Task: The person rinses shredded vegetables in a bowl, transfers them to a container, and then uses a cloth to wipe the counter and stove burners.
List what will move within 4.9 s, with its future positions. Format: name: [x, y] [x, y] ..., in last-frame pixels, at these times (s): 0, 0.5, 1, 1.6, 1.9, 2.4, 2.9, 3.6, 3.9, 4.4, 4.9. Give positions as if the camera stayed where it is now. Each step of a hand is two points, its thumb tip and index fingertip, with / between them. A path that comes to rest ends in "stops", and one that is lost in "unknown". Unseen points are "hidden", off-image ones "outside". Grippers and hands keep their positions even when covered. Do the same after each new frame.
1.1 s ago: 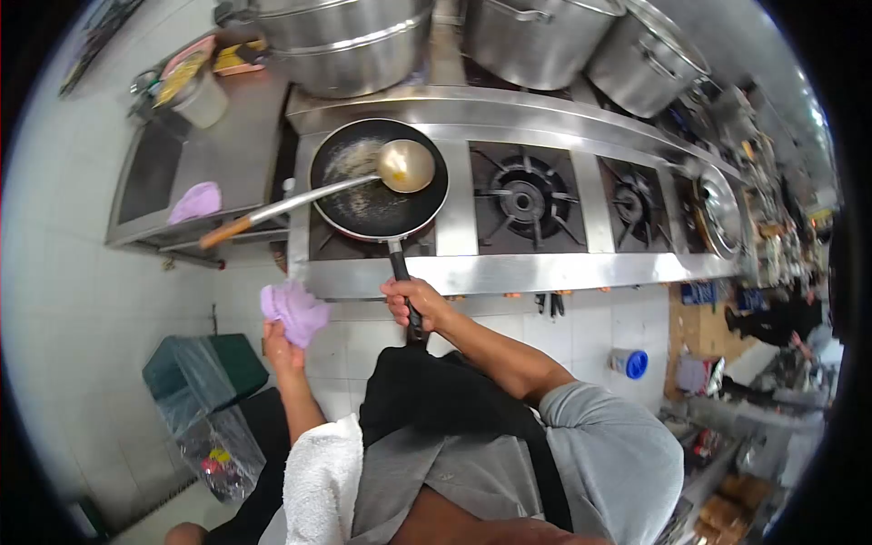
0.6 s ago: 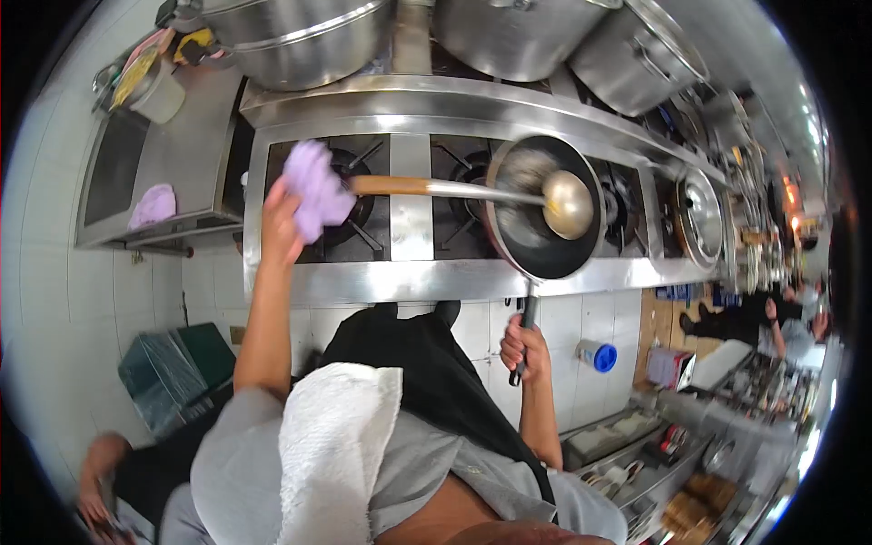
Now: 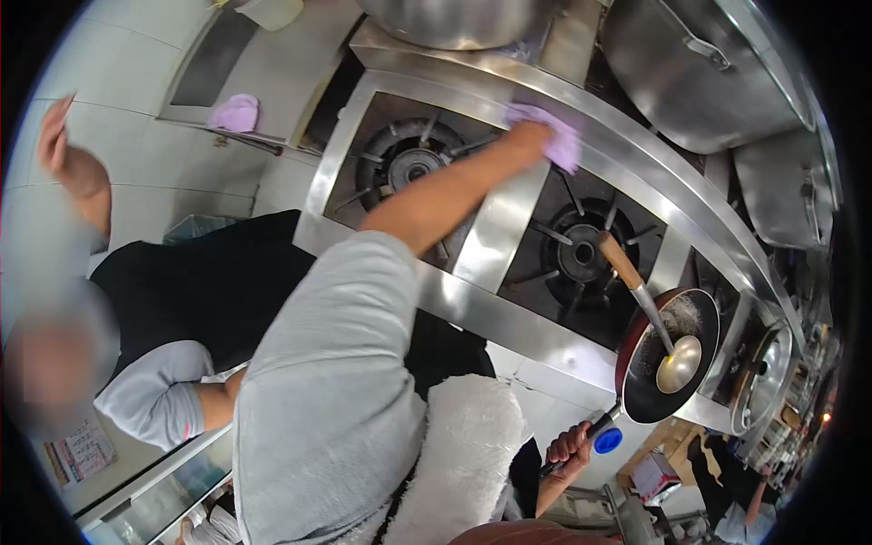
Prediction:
black frying pan: [668, 357] [669, 346] [668, 374] [672, 393] [676, 382] [656, 338] [545, 253] [406, 159] stops
metal ladle with wooden handle: [659, 327] [659, 315] [662, 350] [671, 368] [673, 356] [635, 301] [492, 243] [366, 165] [369, 159] stops
purple cloth: [548, 135] [547, 135] [527, 162] [518, 165] [631, 187] [449, 94] [317, 195] [416, 273] [585, 349] [679, 261] [620, 383]
left hand: [537, 148]/[541, 142] [539, 159]/[558, 151] [526, 183]/[541, 168] [526, 172]/[532, 159] [637, 204]/[642, 198] [437, 106]/[444, 101] [310, 214]/[319, 198] [443, 314]/[454, 300] [571, 379]/[592, 372] [674, 293]/[689, 279] [573, 427]/[590, 418]
right hand: [587, 432]/[583, 435] [580, 430]/[574, 435] [572, 443]/[567, 447] [581, 447]/[575, 451] [581, 446]/[576, 447] [563, 436]/[559, 438] [494, 402]/[502, 403] [432, 293]/[446, 290] [587, 429]/[583, 421] [465, 469]/[460, 468] [504, 431]/[505, 426]

